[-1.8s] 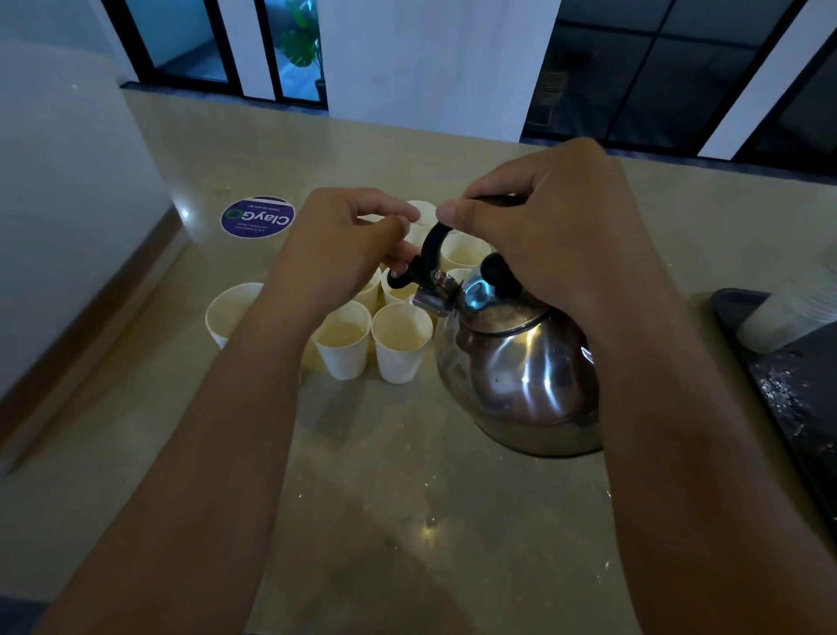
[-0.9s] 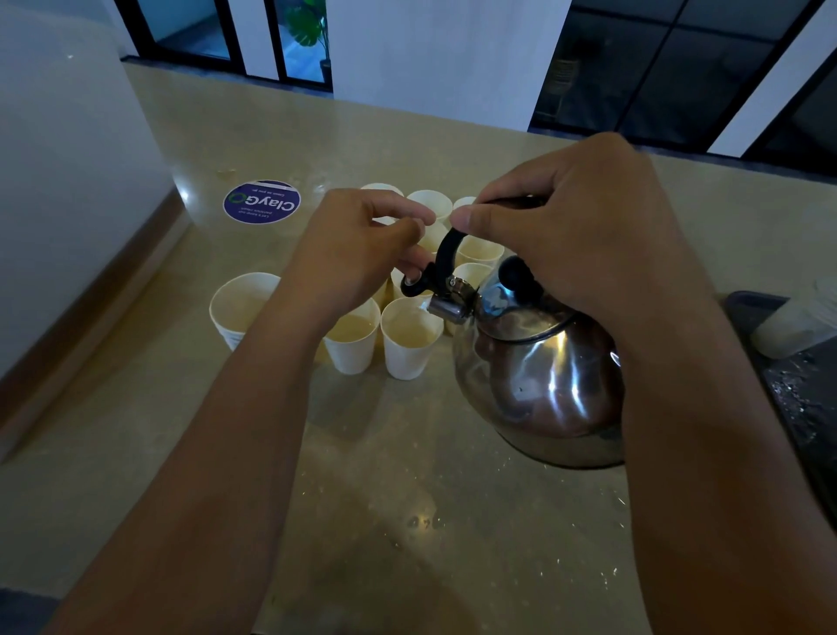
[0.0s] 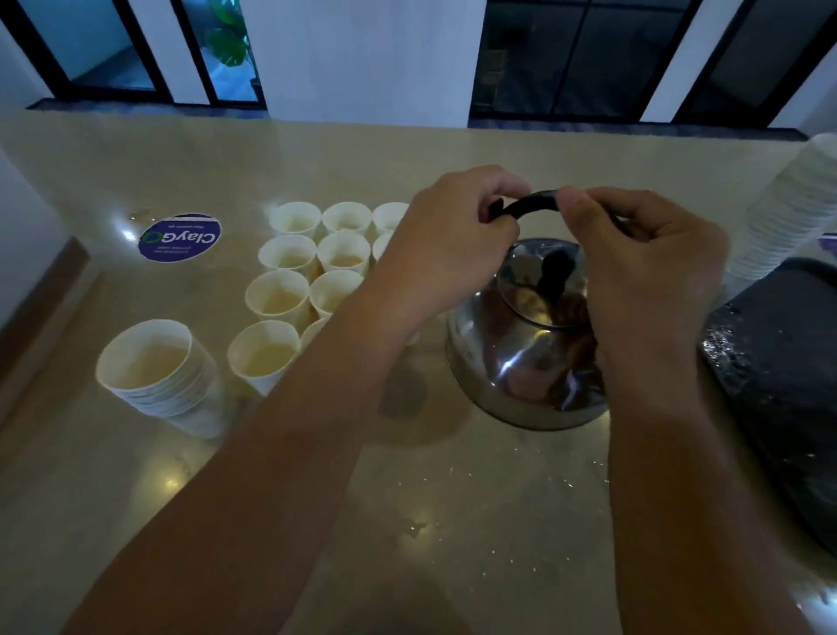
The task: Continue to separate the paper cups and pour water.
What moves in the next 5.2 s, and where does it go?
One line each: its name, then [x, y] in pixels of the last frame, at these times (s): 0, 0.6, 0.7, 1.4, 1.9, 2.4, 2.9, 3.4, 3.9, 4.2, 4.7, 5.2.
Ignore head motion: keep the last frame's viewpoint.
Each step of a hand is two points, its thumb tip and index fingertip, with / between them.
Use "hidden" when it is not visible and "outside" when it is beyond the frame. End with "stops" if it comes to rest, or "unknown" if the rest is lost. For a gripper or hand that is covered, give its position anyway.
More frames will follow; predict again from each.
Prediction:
stainless steel kettle: [530, 330] [538, 354] [533, 354] [518, 341] [518, 341] [518, 341] [518, 341] [518, 341] [518, 341] [518, 341] [518, 341] [533, 359]
short stack of paper cups: [163, 377] [163, 377] [163, 377] [163, 377] [163, 377] [184, 376] [180, 373] [178, 365] [167, 365] [172, 370] stops
white paper cup: hidden hidden hidden hidden [135, 357] [150, 356] [148, 290] [397, 315] [391, 357] [381, 354] [387, 359] [394, 364]
left hand: [511, 216]/[539, 186] [545, 246]/[566, 219] [542, 248]/[562, 217] [322, 339]/[349, 319] [200, 393]/[70, 385] [237, 370]/[129, 334] [232, 372]/[126, 339] [233, 362]/[123, 341] [208, 356]/[87, 335] [203, 366]/[104, 334] [454, 290]/[465, 272] [489, 260]/[500, 257]
right hand: [573, 178]/[584, 174] [591, 249]/[592, 249] [588, 252]/[589, 252] [392, 277]/[387, 273] [166, 355]/[203, 382] [196, 347]/[219, 379] [227, 274]/[265, 310] [454, 302]/[474, 331] [429, 338]/[439, 361] [411, 326]/[440, 361] [551, 257]/[580, 240] [580, 253]/[573, 245]

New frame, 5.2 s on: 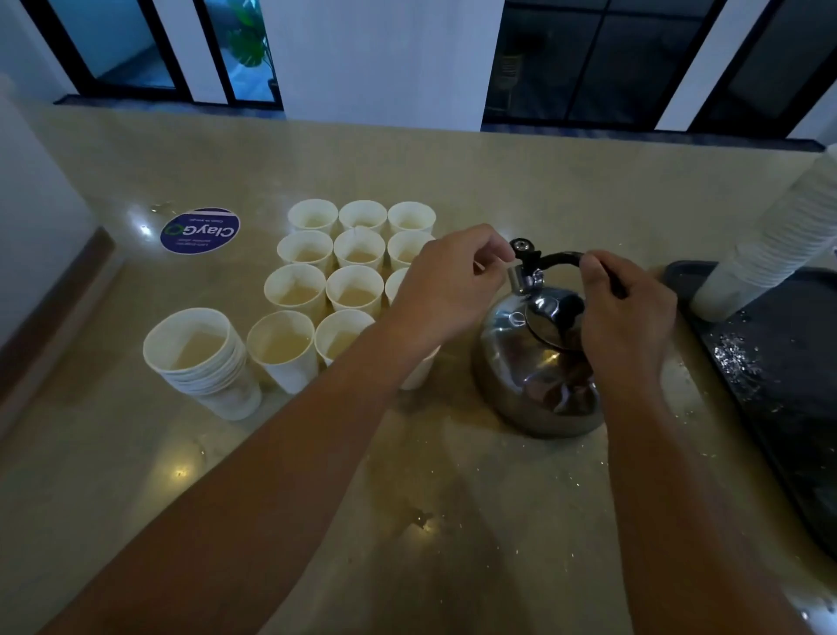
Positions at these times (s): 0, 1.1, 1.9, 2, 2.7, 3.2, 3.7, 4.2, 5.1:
left hand: [503, 259]/[513, 256] [431, 287]/[439, 281] [422, 291]/[432, 281] [422, 292]/[432, 282] [436, 284]/[445, 273] [518, 273]/[520, 264] [524, 282]/[547, 257] [344, 365]/[356, 335] [255, 381]/[166, 335]
right hand: [592, 255]/[585, 247] [463, 237]/[456, 231] [442, 233]/[433, 228] [439, 234]/[432, 231] [474, 234]/[468, 230] [583, 241]/[581, 238] [597, 258]/[589, 257] [400, 280]/[388, 275] [218, 343]/[246, 366]

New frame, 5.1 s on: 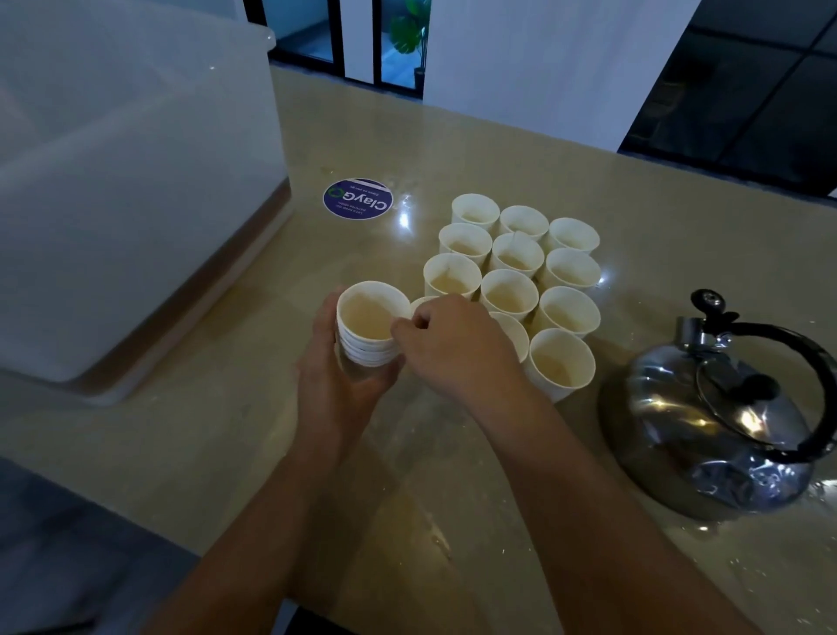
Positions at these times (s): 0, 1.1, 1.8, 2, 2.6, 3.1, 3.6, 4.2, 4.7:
stainless steel kettle: [717, 419] [717, 419] [717, 419] [717, 419] [717, 419] [717, 419] [717, 419] [764, 447] [766, 484]
short stack of paper cups: [371, 334] [351, 339] [344, 336] [344, 334] [344, 338] [346, 346] stops
white paper cup: [373, 312] [433, 401] [417, 387] [417, 387] [413, 382] [417, 388] stops
left hand: [409, 356]/[353, 291] [396, 370]/[322, 303] [376, 356]/[311, 293] [377, 355]/[317, 293] [377, 351]/[318, 286] [405, 322]/[377, 254] [712, 315]/[742, 301] [737, 310]/[749, 298] [657, 304]/[658, 296]
right hand: [393, 312]/[406, 339] [461, 374]/[484, 406] [439, 357]/[455, 387] [440, 357]/[456, 386] [435, 348]/[449, 378] [485, 324]/[497, 386] [783, 330]/[833, 320] [790, 332]/[813, 341] [736, 297]/[741, 269]

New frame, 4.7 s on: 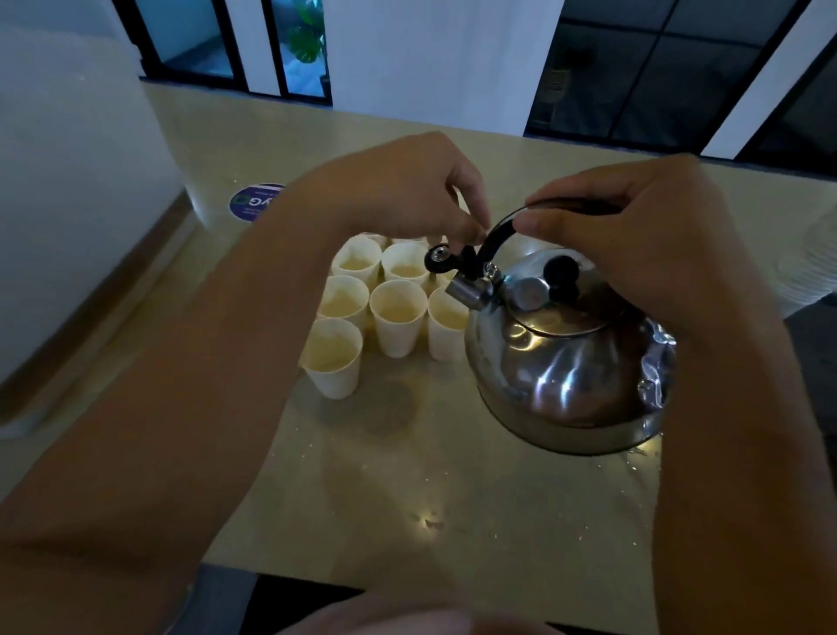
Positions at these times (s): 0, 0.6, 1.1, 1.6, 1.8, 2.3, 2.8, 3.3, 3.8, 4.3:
stainless steel kettle: [569, 347] [467, 357] [436, 355] [428, 357] [425, 362] [425, 360] [428, 344] [561, 243] [616, 325] [595, 343]
left hand: [489, 235]/[492, 229] [349, 263]/[378, 257] [326, 272]/[349, 266] [322, 278]/[343, 274] [319, 283]/[341, 280] [318, 281]/[339, 283] [322, 246]/[352, 234] [543, 136]/[571, 78] [594, 259]/[636, 219] [593, 286]/[621, 239]
right hand: [518, 211]/[524, 192] [369, 235]/[378, 222] [318, 242]/[330, 230] [306, 255]/[312, 244] [301, 262]/[305, 251] [300, 262]/[303, 251] [348, 209]/[358, 196] [617, 61]/[628, 51] [667, 224]/[673, 222] [648, 254]/[650, 253]

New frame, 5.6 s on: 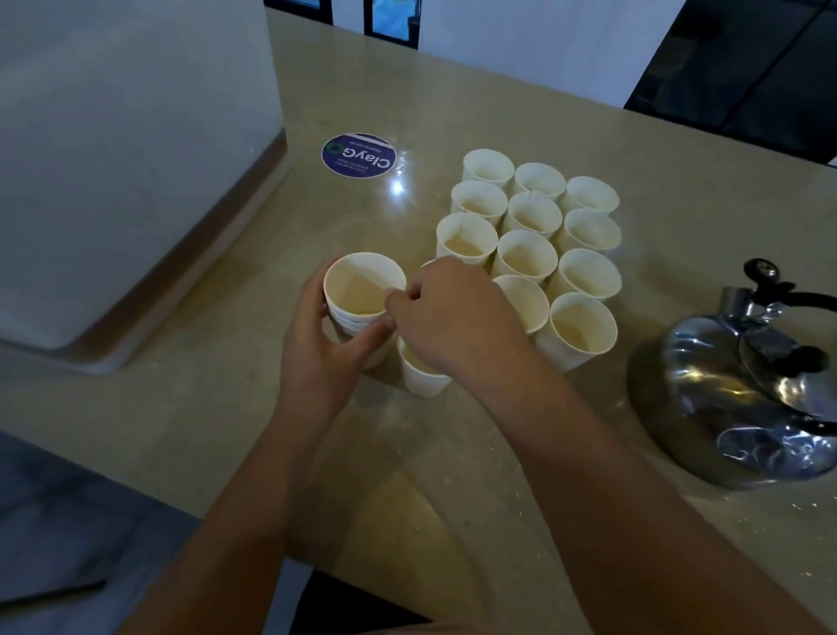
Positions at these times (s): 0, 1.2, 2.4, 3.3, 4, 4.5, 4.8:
stainless steel kettle: [735, 390] [735, 390] [735, 390] [735, 390] [765, 411] [825, 437] [776, 423]
short stack of paper cups: [362, 308] [340, 310] [349, 303] [366, 298] stops
white paper cup: [364, 284] [349, 281] [542, 400] [525, 379] stops
left hand: [397, 316]/[344, 260] [381, 312]/[342, 259] [371, 281]/[324, 225] [758, 334]/[775, 318] [776, 283]/[792, 269] [718, 299]/[725, 289] [639, 306]/[648, 301]
right hand: [386, 288]/[405, 312] [350, 302]/[343, 304] [574, 401]/[573, 399] outside [836, 300]/outside outside [747, 272]/[753, 240]

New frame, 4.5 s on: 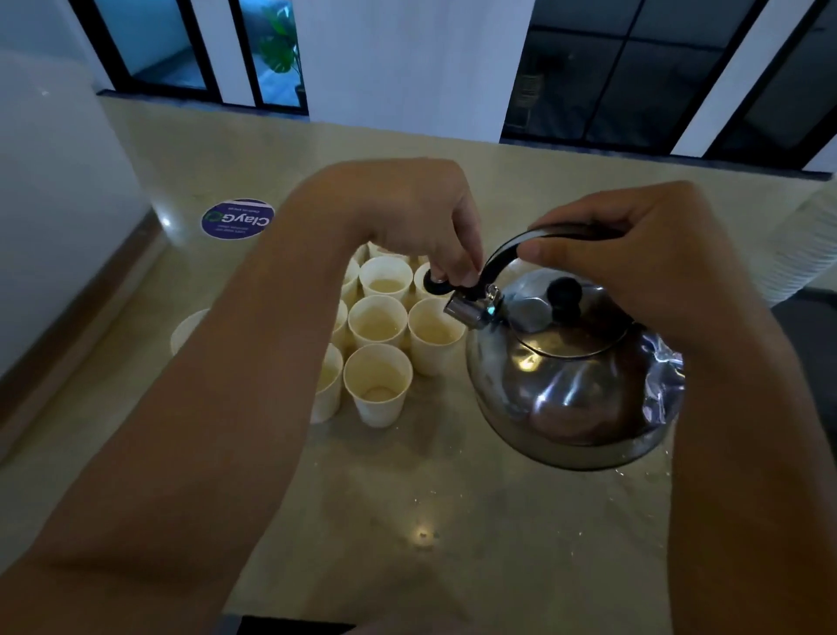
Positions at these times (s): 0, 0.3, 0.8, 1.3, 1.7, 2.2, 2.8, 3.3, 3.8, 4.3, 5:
stainless steel kettle: [570, 364] [535, 363] [517, 358] [511, 355] [513, 355] [511, 352] [516, 355] [583, 339] [566, 353] [557, 342] [557, 342]
left hand: [480, 282]/[486, 274] [425, 300]/[431, 294] [397, 325]/[402, 320] [392, 331]/[397, 325] [396, 332]/[399, 326] [395, 337]/[392, 327] [397, 332]/[399, 328] [525, 241]/[535, 232] [568, 274]/[586, 262] [564, 265]/[584, 227] [247, 356]/[199, 294]
right hand: [522, 242]/[528, 223] [457, 260]/[459, 237] [405, 281]/[405, 260] [388, 289]/[386, 269] [389, 290]/[384, 269] [386, 294]/[376, 270] [403, 292]/[396, 267] [574, 212]/[580, 205] [611, 253]/[620, 248] [585, 237]/[618, 209] [240, 286]/[262, 311]

